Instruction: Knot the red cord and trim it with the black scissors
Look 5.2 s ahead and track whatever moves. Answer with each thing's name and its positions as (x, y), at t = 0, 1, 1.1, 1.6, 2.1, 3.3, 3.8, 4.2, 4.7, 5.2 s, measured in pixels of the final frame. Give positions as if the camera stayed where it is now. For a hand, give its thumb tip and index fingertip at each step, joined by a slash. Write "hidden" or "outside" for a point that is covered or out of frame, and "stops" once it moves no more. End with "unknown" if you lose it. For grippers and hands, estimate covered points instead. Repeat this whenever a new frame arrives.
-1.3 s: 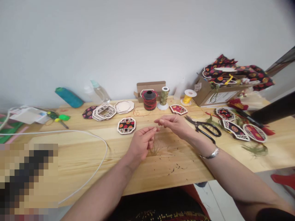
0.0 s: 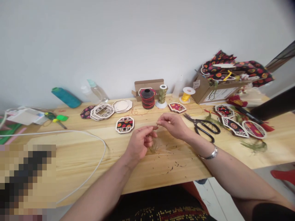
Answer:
green thread bundle with thin red cord: (154, 135) (153, 136) (153, 136) (153, 135) (151, 132) (148, 132) (152, 132) stops
left hand: (154, 127)/(158, 128) (156, 126)/(156, 130) (156, 127)/(158, 130) (156, 126)/(156, 128) (152, 123)/(151, 124) (152, 123)/(151, 125) (154, 124)/(154, 125) stops

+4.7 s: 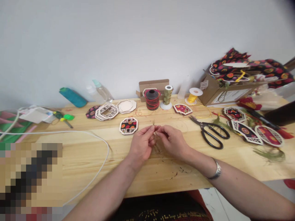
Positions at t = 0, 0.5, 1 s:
right hand: (159, 133)/(157, 135) (158, 133)/(157, 136) (160, 129)/(157, 126)

